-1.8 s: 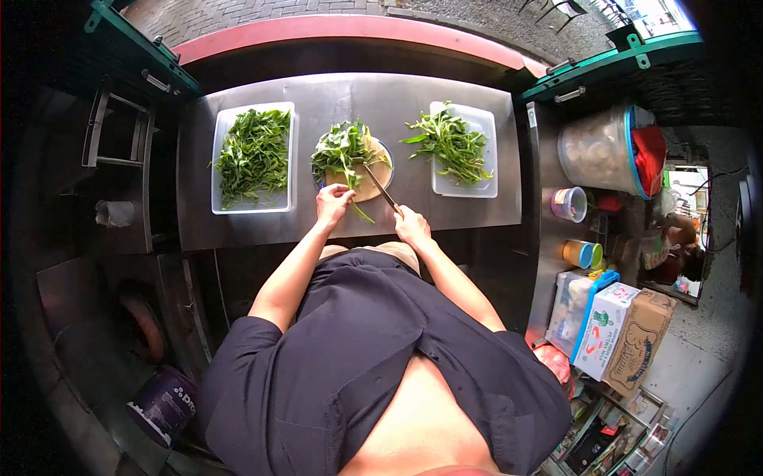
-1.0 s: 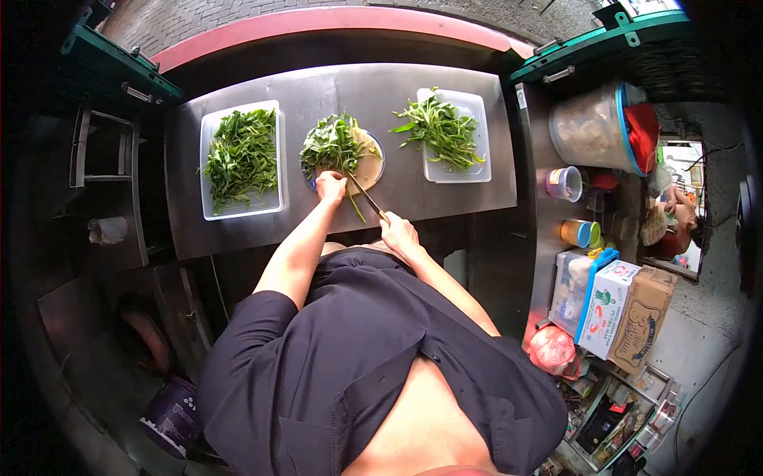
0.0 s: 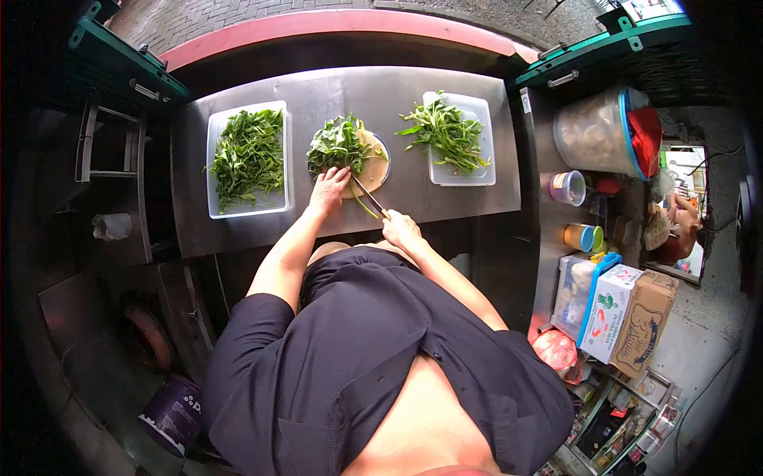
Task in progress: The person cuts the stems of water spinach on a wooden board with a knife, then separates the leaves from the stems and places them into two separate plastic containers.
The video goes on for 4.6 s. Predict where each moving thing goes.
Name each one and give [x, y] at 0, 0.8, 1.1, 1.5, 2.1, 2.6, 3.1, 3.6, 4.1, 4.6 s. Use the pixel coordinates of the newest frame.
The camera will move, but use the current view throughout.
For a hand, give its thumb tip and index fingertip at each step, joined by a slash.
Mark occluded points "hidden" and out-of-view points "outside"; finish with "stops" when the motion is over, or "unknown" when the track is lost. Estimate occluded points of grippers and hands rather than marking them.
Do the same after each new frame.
kitchen knife with wooden handle: [371, 198] [370, 200] [371, 199] [372, 199] [374, 202] [375, 197] [376, 196] [383, 187] [382, 189] [374, 194]
left hand: [337, 193]/[348, 173] [335, 193]/[350, 174] [335, 190]/[351, 174] [335, 190]/[352, 174] [334, 192]/[352, 174] [337, 193]/[353, 174] [346, 195]/[351, 177] [354, 178]/[343, 176] stops

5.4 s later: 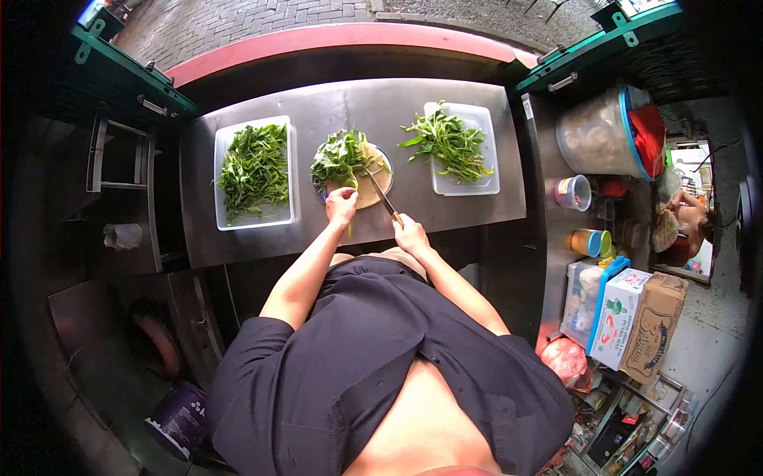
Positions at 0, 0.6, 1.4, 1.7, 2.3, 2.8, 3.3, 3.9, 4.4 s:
kitchen knife with wooden handle: [384, 198] [382, 212] [379, 215] [378, 217] [385, 222] [382, 212] [395, 204] [379, 212] [376, 213]
long water spinach stem: [351, 214] [354, 230] [355, 228] [356, 231] [359, 226] [357, 222] [365, 222] stops
left hand: [357, 193]/[355, 191] [358, 199]/[355, 198] [358, 199]/[356, 196] [356, 199]/[356, 197] [356, 198]/[355, 198] [354, 191]/[352, 192] [346, 185]/[334, 174] [347, 201]/[355, 183] [342, 204]/[354, 185]
right hand: [395, 221]/[398, 220] [395, 233]/[399, 231] [393, 238]/[397, 234] [391, 237]/[396, 235] [401, 245]/[405, 241] [395, 235]/[398, 233] [405, 229]/[407, 227] [394, 233]/[397, 232] [388, 235]/[392, 233]

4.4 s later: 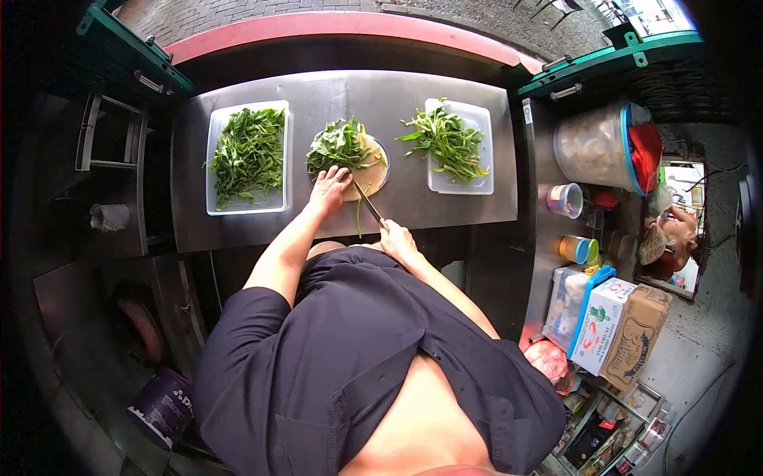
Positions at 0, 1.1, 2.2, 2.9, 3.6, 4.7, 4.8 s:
kitchen knife with wooden handle: [371, 206] [409, 186] [405, 187] [378, 200] [362, 201] stops
left hand: [336, 194]/[350, 176] [344, 194]/[344, 183] [348, 186]/[343, 189] [341, 184]/[338, 186] [341, 186]/[337, 186] [341, 189]/[340, 173] [340, 189]/[340, 174]
right hand: [382, 230]/[385, 228] [413, 220]/[418, 208] [409, 214]/[415, 206] [396, 222]/[394, 210] [379, 224]/[378, 215] [379, 220]/[378, 214] [381, 217]/[380, 212]

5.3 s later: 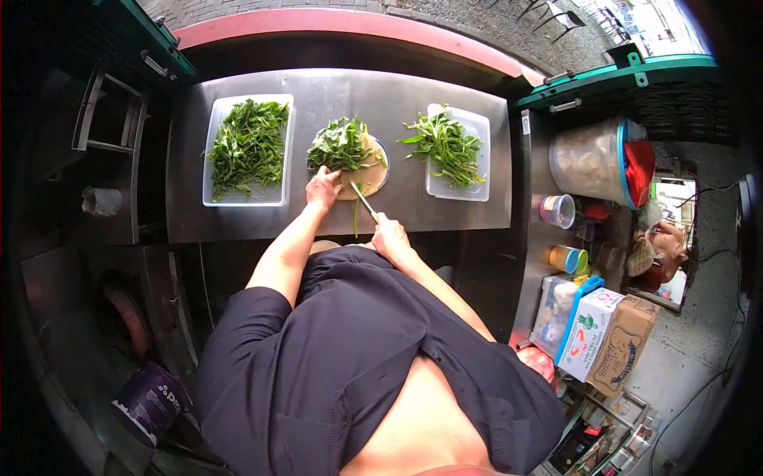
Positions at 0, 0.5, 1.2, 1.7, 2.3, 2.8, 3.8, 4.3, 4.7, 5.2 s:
kitchen knife with wooden handle: [366, 203] [401, 179] [370, 194] [363, 200] [393, 207] [430, 184] [397, 144] stops
left hand: [341, 189]/[339, 173] [339, 183]/[332, 178] [335, 182]/[332, 182] [334, 182]/[331, 181] [334, 181]/[330, 181] [349, 198]/[335, 179] [353, 197]/[350, 182] [352, 198]/[354, 185] [335, 162]/[330, 152] [329, 179]/[327, 172]
right hand: [379, 226]/[380, 222] [409, 209]/[408, 206] [379, 220]/[381, 221] [376, 224]/[378, 219] [398, 225]/[398, 216] [413, 215]/[419, 203] [359, 183]/[368, 157] [354, 172]/[356, 167] [334, 146]/[337, 144] [366, 164]/[365, 159]

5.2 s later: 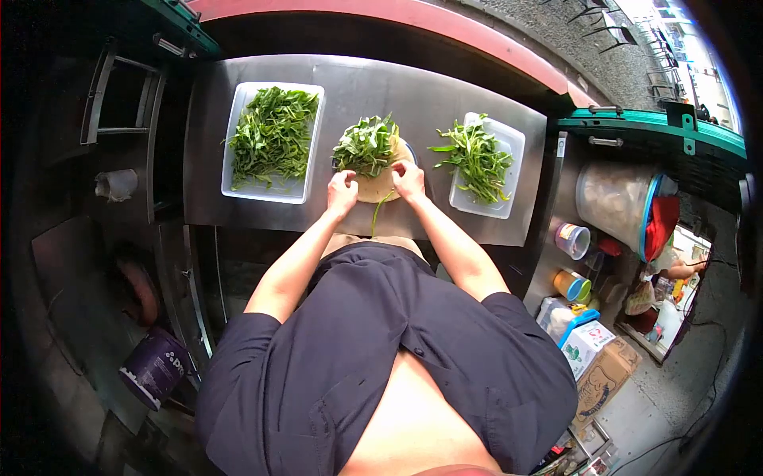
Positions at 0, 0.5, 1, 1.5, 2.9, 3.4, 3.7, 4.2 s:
kitchen knife with wooden handle: [427, 182] [427, 182] [427, 182] [432, 193] [472, 250] [461, 257] [459, 260] [449, 258]
long water spinach stem: [376, 212] [376, 212] [376, 212] [380, 206] [364, 206] [362, 213] [371, 207] [390, 190]
left hand: [353, 183]/[352, 174] [351, 168]/[354, 163] [350, 185]/[354, 178] [376, 232]/[380, 219] [364, 222]/[360, 202] [355, 218]/[352, 211] [366, 216]/[363, 215] [381, 182]/[381, 184]
right hand: [393, 171]/[393, 165] [369, 168]/[367, 163] [420, 175]/[418, 167] [427, 220]/[441, 212] [431, 240]/[437, 234] [423, 238]/[429, 231] [423, 234]/[429, 227] [427, 239]/[432, 232]

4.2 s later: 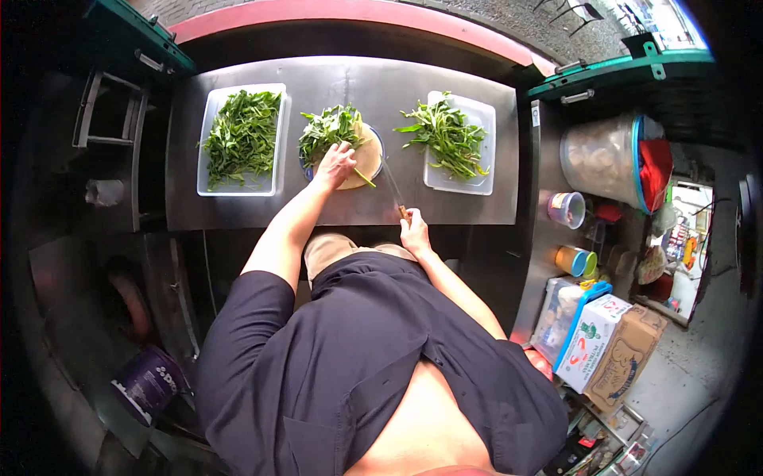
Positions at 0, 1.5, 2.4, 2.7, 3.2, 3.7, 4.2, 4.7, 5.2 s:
kitchen knife with wooden handle: [396, 193] [377, 183] [368, 180] [369, 179] [374, 182] [378, 187] [384, 190] stops
left hand: [348, 166]/[348, 168] [329, 182]/[339, 161] stops
right hand: [403, 219]/[408, 212] [384, 204]/[384, 200] [382, 189]/[385, 191] [382, 189]/[384, 190] [384, 191]/[387, 193] [386, 195]/[388, 197] stops

